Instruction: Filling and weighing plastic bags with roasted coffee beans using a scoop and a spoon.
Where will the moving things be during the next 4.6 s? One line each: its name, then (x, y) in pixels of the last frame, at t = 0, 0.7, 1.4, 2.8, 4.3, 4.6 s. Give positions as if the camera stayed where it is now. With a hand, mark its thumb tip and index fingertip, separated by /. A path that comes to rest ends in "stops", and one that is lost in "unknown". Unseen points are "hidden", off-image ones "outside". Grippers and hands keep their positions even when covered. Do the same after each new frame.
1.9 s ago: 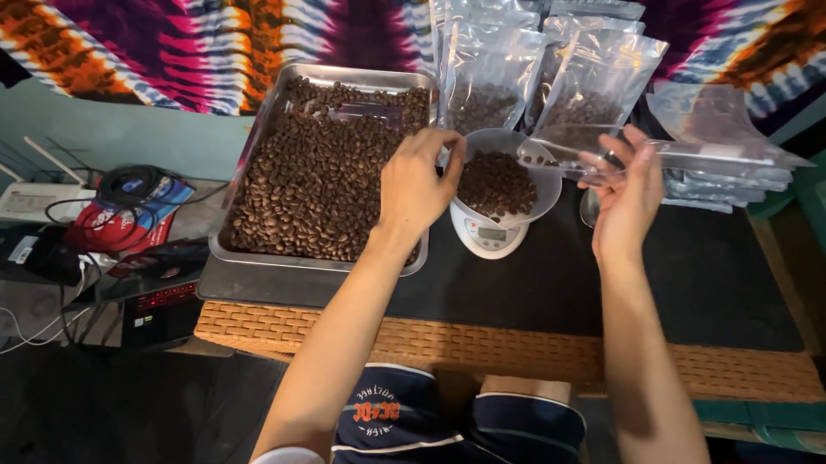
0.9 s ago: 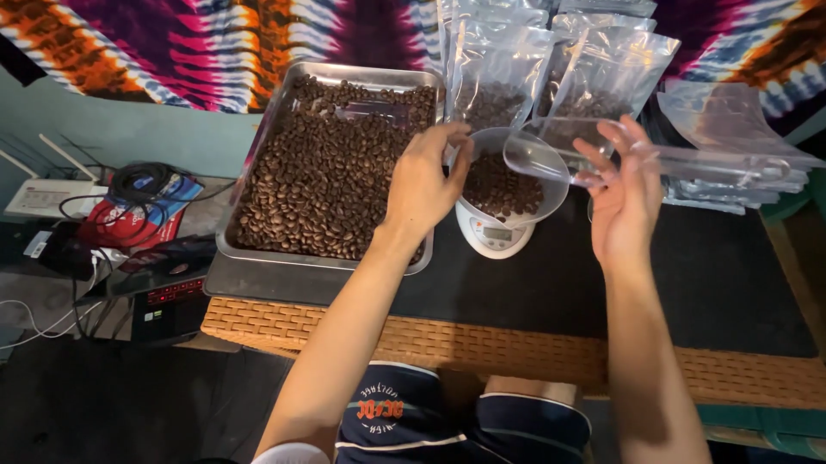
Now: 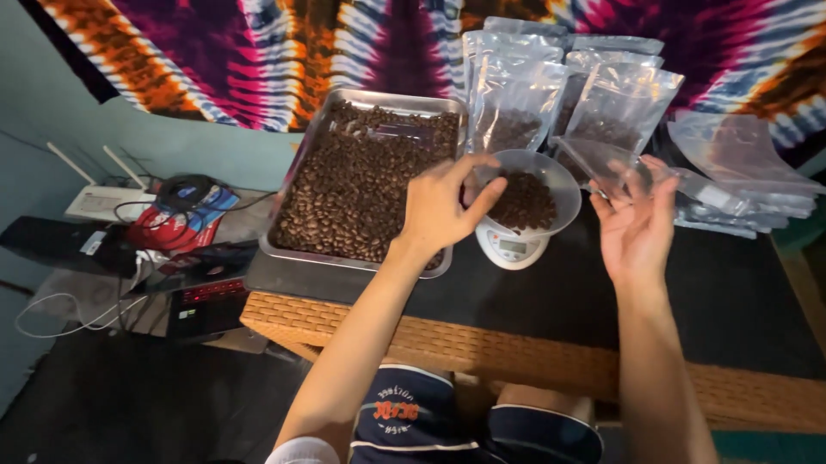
clear plastic scoop: (635, 180) (514, 244) (417, 217) (411, 237) (583, 157) (617, 166)
left hand: (504, 186)/(495, 168) (375, 227)/(373, 211) (369, 225)/(372, 215) (366, 251)/(367, 193) (501, 142)/(502, 119) (495, 137)/(515, 130)
right hand: (680, 182)/(650, 161) (486, 260)/(492, 233) (410, 239)/(398, 229) (401, 242)/(410, 240) (607, 165)/(591, 133) (648, 161)/(623, 140)

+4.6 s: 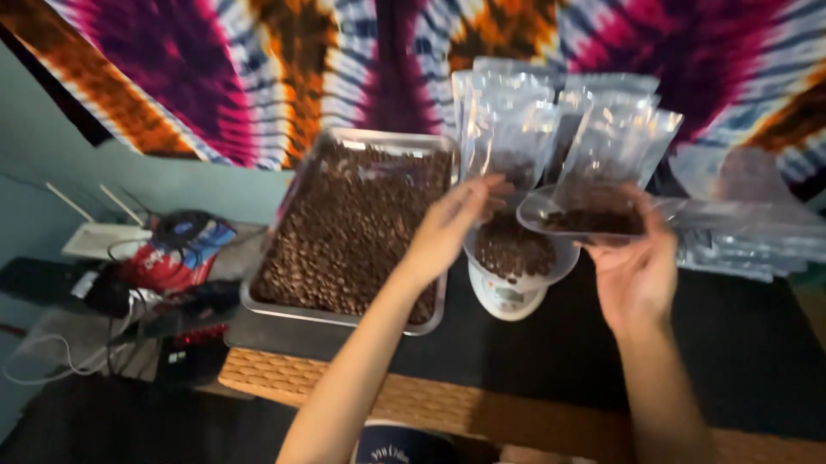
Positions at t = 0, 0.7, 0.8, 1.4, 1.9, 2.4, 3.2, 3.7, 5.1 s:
clear plastic scoop: (617, 215) (612, 212) (612, 212) (610, 215) (612, 219) (616, 220) (627, 221) (628, 224) (643, 222)
left hand: (482, 190)/(505, 179) (487, 223)/(487, 205) (488, 223)/(485, 208) (477, 210)/(474, 202) (474, 209)/(473, 201) (477, 211)/(474, 202) stops
right hand: (650, 211)/(622, 188) (648, 215)/(632, 188) (645, 216)/(630, 189) (627, 213)/(623, 192) (635, 217)/(622, 189) (643, 213)/(625, 191) (664, 212)/(641, 194) (686, 220)/(641, 198) (691, 213)/(662, 199)

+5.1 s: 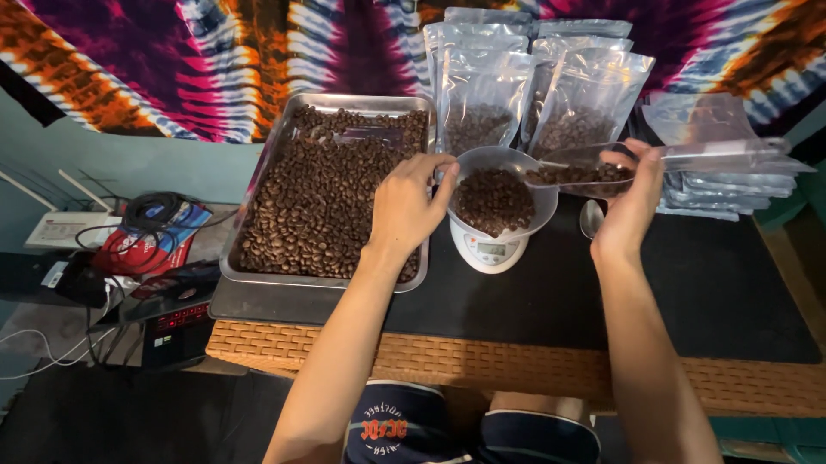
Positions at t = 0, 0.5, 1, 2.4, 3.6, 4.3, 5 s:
clear plastic scoop: (616, 168) (587, 164) (579, 170) (587, 167) (615, 166) (590, 167) (594, 173)
right hand: (661, 154)/(633, 144) (617, 152)/(599, 140) (623, 151)/(587, 142) (625, 150)/(594, 143) (655, 154)/(627, 144) (621, 162)/(603, 138) (639, 159)/(600, 143)

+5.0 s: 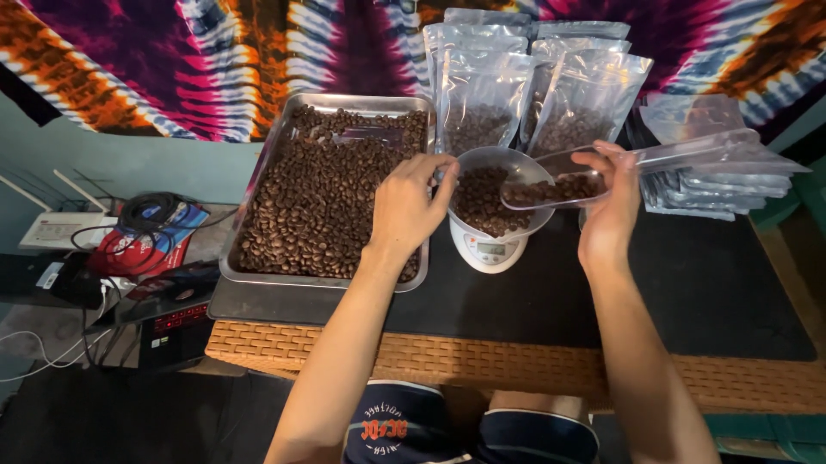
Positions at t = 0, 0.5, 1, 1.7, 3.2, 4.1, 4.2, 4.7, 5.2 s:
right hand: (638, 158)/(600, 143) (640, 159)/(616, 144) (606, 157)/(590, 141) (637, 156)/(619, 139) (632, 163)/(608, 143) (625, 162)/(611, 141) (625, 161)/(604, 140) (625, 161)/(611, 141) (635, 161)/(615, 142)

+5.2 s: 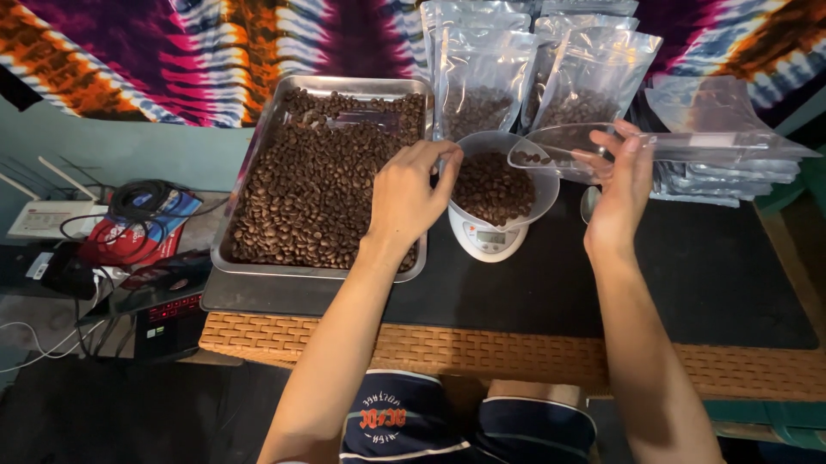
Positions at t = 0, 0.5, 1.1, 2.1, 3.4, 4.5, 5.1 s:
clear plastic scoop: (604, 150) (602, 150) (585, 149) (344, 155) (393, 246) (416, 241) (526, 180)
left hand: (456, 158)/(457, 147) (448, 150)/(451, 139) (334, 210)/(322, 193) (330, 237)/(317, 223) (348, 210)/(358, 194) (297, 172)/(329, 144) (445, 174)/(450, 143)
right hand: (642, 145)/(621, 125) (649, 140)/(625, 124) (627, 122)/(597, 124) (353, 172)/(317, 155) (377, 261)/(392, 239) (412, 270)/(426, 243) (562, 195)/(543, 157)

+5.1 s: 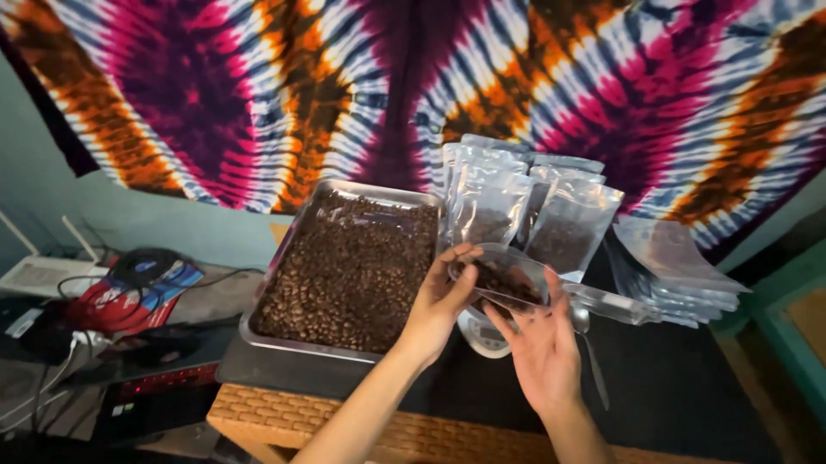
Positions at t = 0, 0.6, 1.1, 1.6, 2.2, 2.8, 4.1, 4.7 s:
clear plastic scoop: (532, 284) (571, 253) (577, 258) (587, 263) (581, 261) (599, 264) (582, 262) (595, 261)
left hand: (469, 273)/(471, 249) (508, 245)/(501, 206) (483, 235)/(483, 217) (489, 247)/(484, 245) stops
right hand: (562, 299)/(545, 267) (609, 255)/(588, 237) (606, 260)/(591, 246) (615, 264)/(607, 250) (613, 261)/(591, 248) (628, 261)/(608, 249) (613, 261)/(590, 244) (621, 260)/(610, 248)

